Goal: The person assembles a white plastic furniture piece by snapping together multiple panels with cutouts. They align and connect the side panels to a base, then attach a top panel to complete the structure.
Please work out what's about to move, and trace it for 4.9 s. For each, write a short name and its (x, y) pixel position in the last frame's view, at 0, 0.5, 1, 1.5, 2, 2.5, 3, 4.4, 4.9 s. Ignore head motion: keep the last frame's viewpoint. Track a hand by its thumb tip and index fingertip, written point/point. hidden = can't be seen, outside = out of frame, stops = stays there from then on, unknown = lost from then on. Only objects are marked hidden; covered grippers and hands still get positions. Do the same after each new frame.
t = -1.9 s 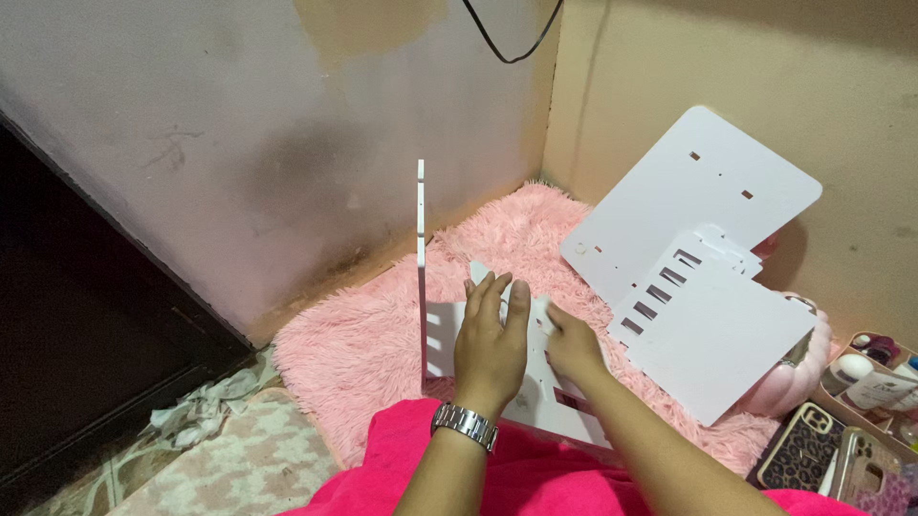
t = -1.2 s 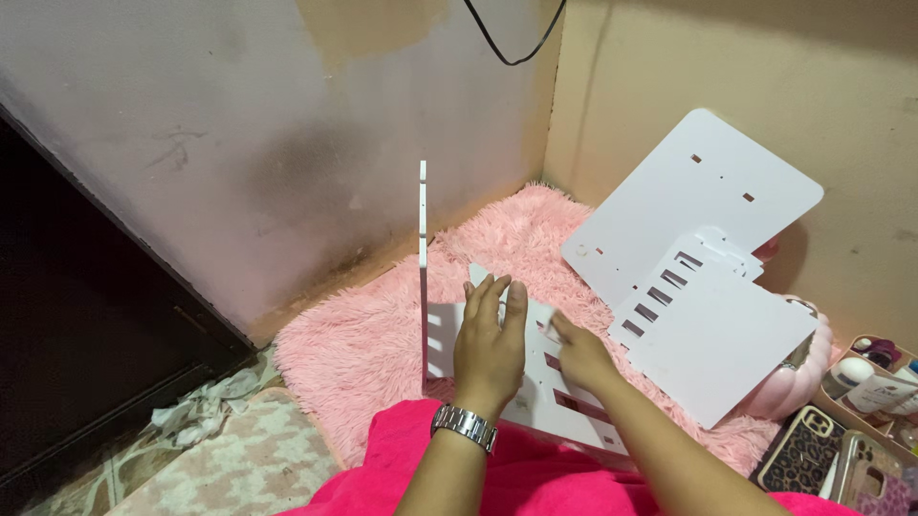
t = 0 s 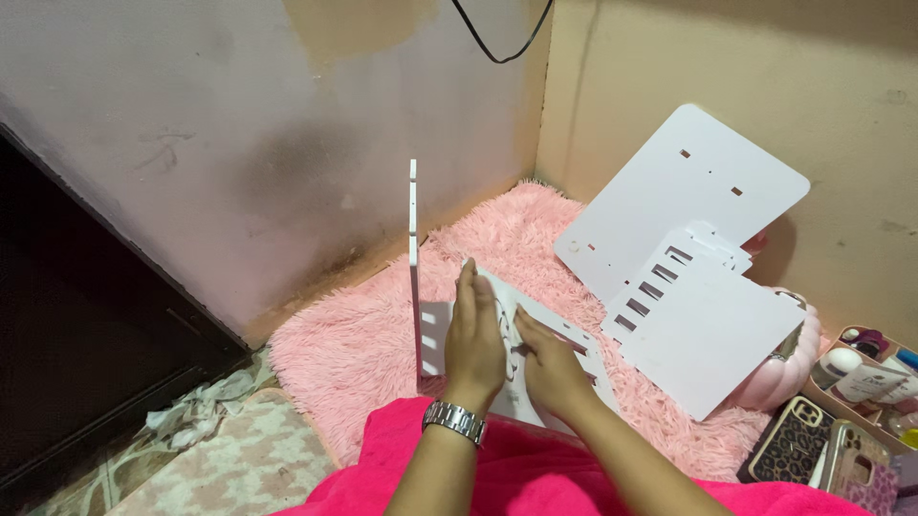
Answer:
small white wipe: (511, 312) (495, 310) (514, 318) (503, 320) (547, 350) (515, 340) (568, 372) (538, 383) (557, 393)
left hand: (477, 281)/(468, 262) (451, 280)/(465, 258) (461, 277)/(475, 254) (463, 274)/(476, 254) (465, 274)/(475, 255) stops
right hand: (531, 348)/(510, 310) (513, 340)/(493, 310) (522, 339)/(519, 324) (509, 344)/(503, 325) (560, 368)/(552, 353) (531, 367)/(519, 341) (580, 391)/(572, 378) (555, 421)/(539, 391) (567, 434)/(550, 401)

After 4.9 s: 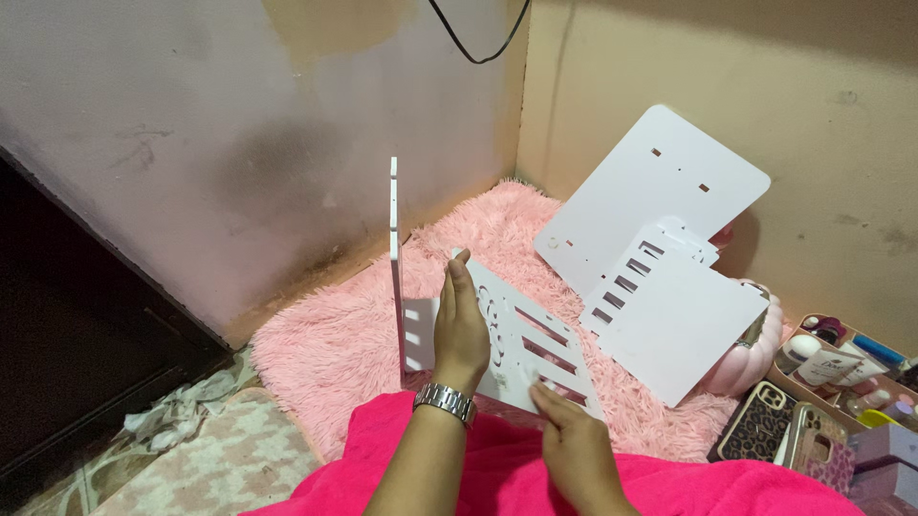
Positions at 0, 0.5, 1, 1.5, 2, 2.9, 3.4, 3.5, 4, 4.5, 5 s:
white panel with floral cutout and slots: (516, 348) (517, 346) (518, 346) (519, 346) (518, 350) (513, 347) (513, 350) (512, 349) (514, 349) (519, 353) (565, 341)
small white wipe: (538, 381) (535, 375) (505, 356) (539, 354) (520, 334) (485, 299) (514, 299) (522, 301) (480, 280) (532, 305) (578, 328)
left hand: (451, 265)/(462, 250) (452, 265)/(466, 249) (453, 261)/(468, 248) (455, 262)/(472, 250) (453, 264)/(469, 253) (448, 268)/(469, 256) (447, 268)/(466, 257) (446, 268)/(467, 256) (451, 268)/(471, 256) (469, 270)/(471, 254) (523, 297)/(557, 267)
right hand: (548, 420)/(532, 389) (543, 404)/(532, 374) (514, 362)/(497, 336) (542, 366)/(536, 337) (503, 376)/(488, 336) (495, 311)/(488, 291) (523, 304)/(525, 296) (529, 302)/(531, 298) (494, 300)/(487, 280) (547, 328)/(545, 319) (589, 337)/(586, 326)

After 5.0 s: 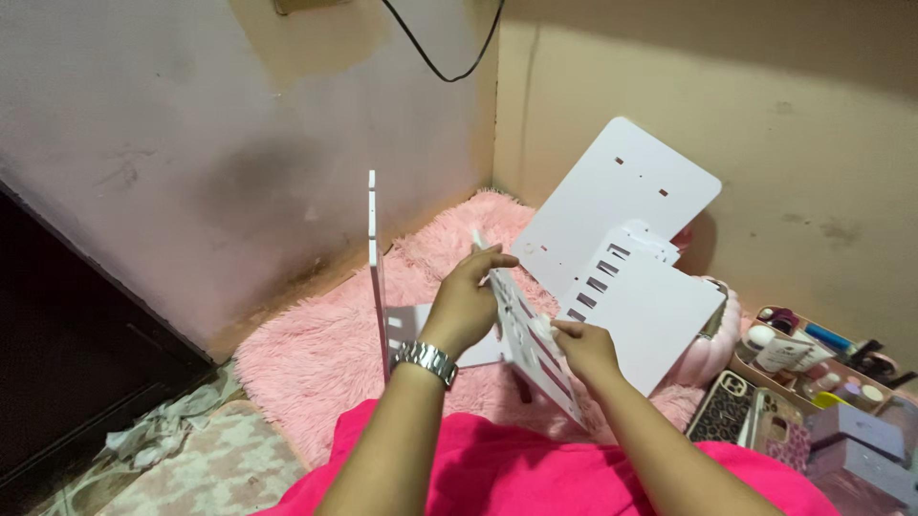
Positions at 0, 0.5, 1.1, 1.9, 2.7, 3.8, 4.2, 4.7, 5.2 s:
white panel with floral cutout and slots: (528, 335) (553, 330) (573, 319) (544, 326) (504, 351) (493, 359) stops
small white wipe: (544, 325) (564, 305) (587, 304) (623, 303) (483, 299) (453, 284) (494, 300) (448, 285) (492, 301)
left hand: (484, 293)/(513, 265) (521, 270)/(534, 278) (556, 263)/(556, 255) (508, 258)/(498, 272) (441, 296)/(464, 321) (433, 292)/(454, 304) (425, 293)/(457, 313) (426, 297)/(448, 307) (420, 302)/(446, 315)
right hand: (554, 333)/(551, 323) (574, 305)/(567, 296) (614, 305)/(608, 304) (630, 291)/(628, 281) (491, 310)/(492, 295) (470, 301)/(456, 276) (507, 317)/(497, 296) (466, 308)/(455, 286) (509, 328)/(493, 301)

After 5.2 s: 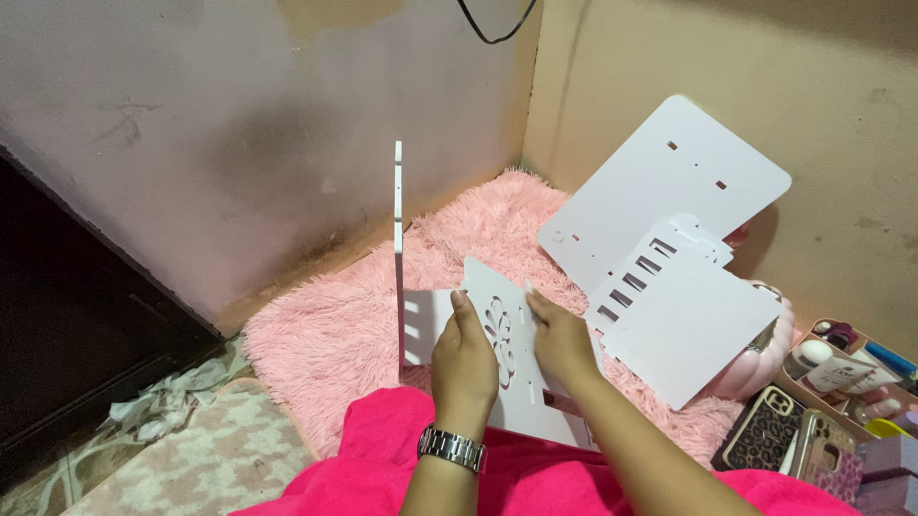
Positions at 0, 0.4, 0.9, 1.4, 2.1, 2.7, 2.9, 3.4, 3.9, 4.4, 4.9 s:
small white wipe: (526, 291) (560, 315) (492, 285) (500, 319) (518, 352) (470, 351) (494, 361) (503, 357) (494, 358) (497, 375) hidden
left hand: (458, 294)/(481, 307) (449, 296)/(478, 317) (449, 302)/(477, 312) (441, 313)/(469, 318) (436, 321)/(461, 319) (434, 323)/(465, 322) (433, 323)/(458, 319) (430, 324)/(455, 322) (427, 324)/(455, 322) (429, 320)/(452, 317) (441, 295)/(475, 302)
right hand: (544, 322)/(528, 291) (568, 336)/(560, 318) (510, 317)/(494, 291) (523, 361)/(504, 330) (533, 388)/(515, 356) (484, 401)/(460, 363) (509, 398)/(489, 364) (522, 396)/(504, 365) (513, 401)/(492, 364) (515, 422)/(494, 380) (496, 360)/(476, 326)

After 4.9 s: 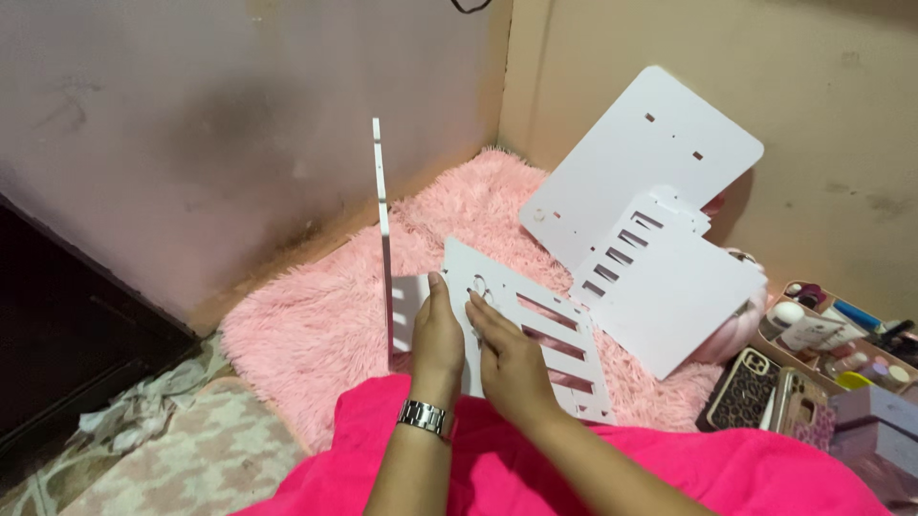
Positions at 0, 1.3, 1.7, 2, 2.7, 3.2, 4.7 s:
small white wipe: hidden hidden (535, 277) hidden hidden hidden (486, 290)
right hand: (488, 338)/(466, 304) (483, 262)/(487, 242) (530, 269)/(541, 257) (507, 268)/(512, 257) (525, 287)/(524, 273) (535, 290)/(539, 279) (489, 306)/(485, 293)

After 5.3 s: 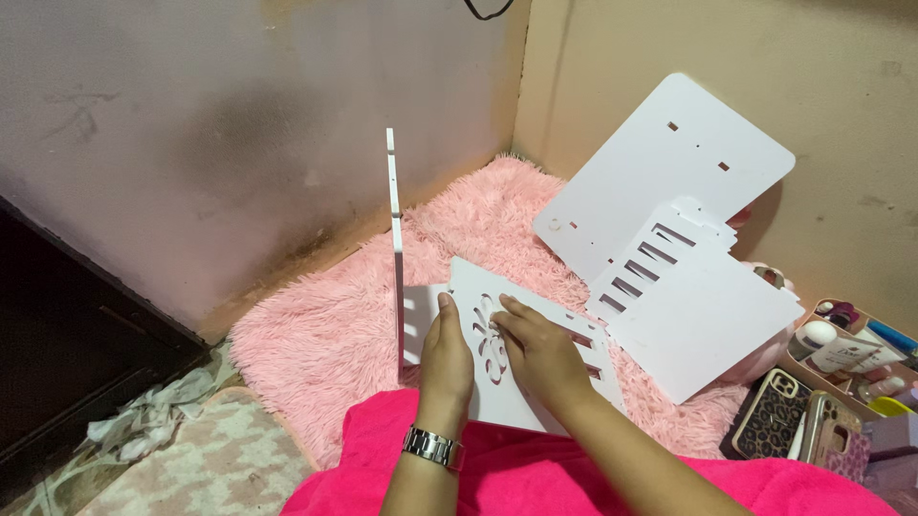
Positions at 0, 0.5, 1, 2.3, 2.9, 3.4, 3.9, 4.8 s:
small white wipe: (496, 307) (497, 318) (498, 329) hidden hidden hidden hidden hidden
left hand: (440, 296)/(469, 302) (438, 299)/(465, 306) (439, 300)/(471, 305) (430, 304)/(456, 304) stops
right hand: (501, 331)/(494, 317) (504, 368)/(493, 350) (507, 363)/(497, 341) (537, 454)/(512, 410) (502, 462)/(478, 412) (521, 405)/(528, 370) (531, 384)/(539, 363) (556, 378)/(566, 369)

